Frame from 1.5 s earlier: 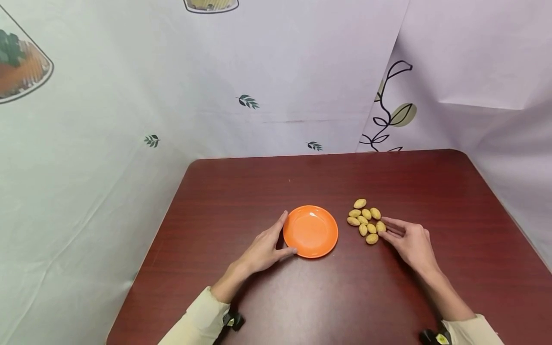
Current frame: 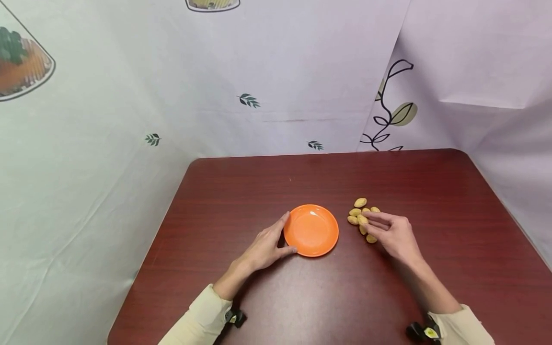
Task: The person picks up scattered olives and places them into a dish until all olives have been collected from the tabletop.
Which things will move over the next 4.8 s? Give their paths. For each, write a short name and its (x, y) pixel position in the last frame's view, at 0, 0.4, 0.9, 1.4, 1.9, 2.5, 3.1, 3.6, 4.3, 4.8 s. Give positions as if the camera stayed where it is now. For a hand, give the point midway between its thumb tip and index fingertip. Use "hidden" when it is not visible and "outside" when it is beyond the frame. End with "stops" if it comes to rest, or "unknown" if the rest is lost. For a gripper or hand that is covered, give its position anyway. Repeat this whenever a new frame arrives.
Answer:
yellow-green olive: (362, 220) (338, 224) (309, 236) (301, 242) stops
right hand: (360, 221) (333, 226) (304, 238) (294, 243) (295, 242) (327, 210) (373, 201) (372, 210) stops

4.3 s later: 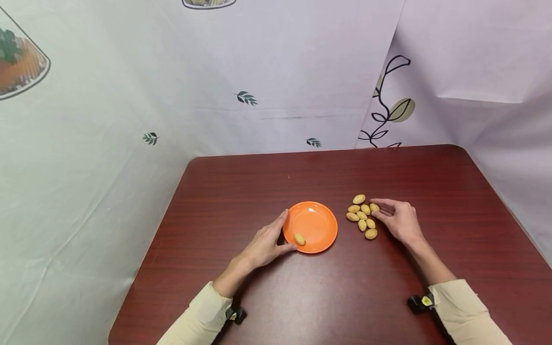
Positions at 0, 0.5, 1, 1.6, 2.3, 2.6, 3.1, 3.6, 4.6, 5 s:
yellow-green olive: (374, 208) (375, 206) (365, 200) (340, 206) (318, 225) (312, 231) (308, 237) stops
right hand: (370, 208) (372, 206) (363, 199) (336, 209) (313, 228) (307, 235) (302, 240) (302, 241) (318, 228) (343, 219)

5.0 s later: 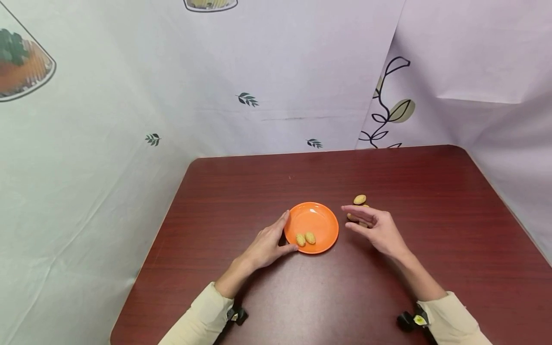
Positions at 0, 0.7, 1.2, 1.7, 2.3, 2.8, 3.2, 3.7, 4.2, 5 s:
yellow-green olive: (372, 234) (372, 234) (372, 234) (371, 235) (371, 234) (371, 234) (362, 232) (344, 229) (327, 229) (305, 227)
right hand: (344, 219) (374, 229) (372, 234) (372, 236) (372, 236) (371, 235) (362, 232) (342, 230) (323, 232) (300, 228)

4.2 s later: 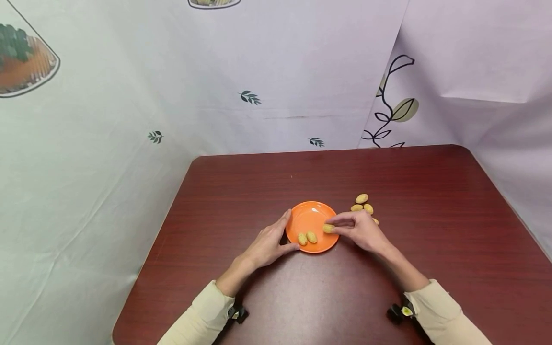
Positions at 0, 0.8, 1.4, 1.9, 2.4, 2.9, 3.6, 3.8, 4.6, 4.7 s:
yellow-green olive: (329, 228) (306, 226) stops
right hand: (325, 231) (302, 227) (300, 229) (301, 228) (303, 225) (313, 217) (352, 191) (358, 191) (360, 196) (360, 196)

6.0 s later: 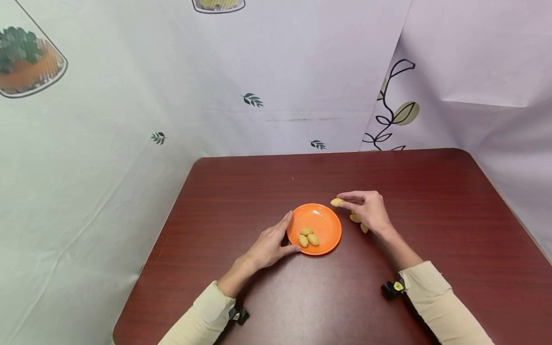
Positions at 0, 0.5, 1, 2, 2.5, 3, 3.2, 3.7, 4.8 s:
yellow-green olive: (336, 202) (309, 217) (297, 225) (297, 230) stops
right hand: (337, 202) (307, 217) (294, 224) (298, 215) (324, 201) (358, 199) (365, 201) (373, 215) (373, 224)

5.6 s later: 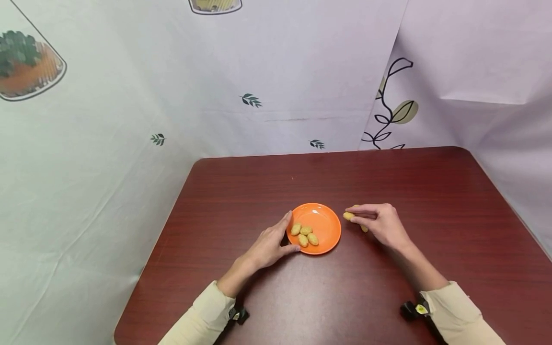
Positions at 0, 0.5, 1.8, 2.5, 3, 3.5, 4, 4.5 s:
yellow-green olive: (349, 216) (325, 228) (318, 232) stops
yellow-green olive: (355, 217) (355, 217) (355, 217) (355, 217) (355, 217) (354, 217) (354, 216) (343, 218)
right hand: (347, 218) (322, 229) (321, 225) (348, 215) (351, 218) (351, 218) (350, 216) (339, 219)

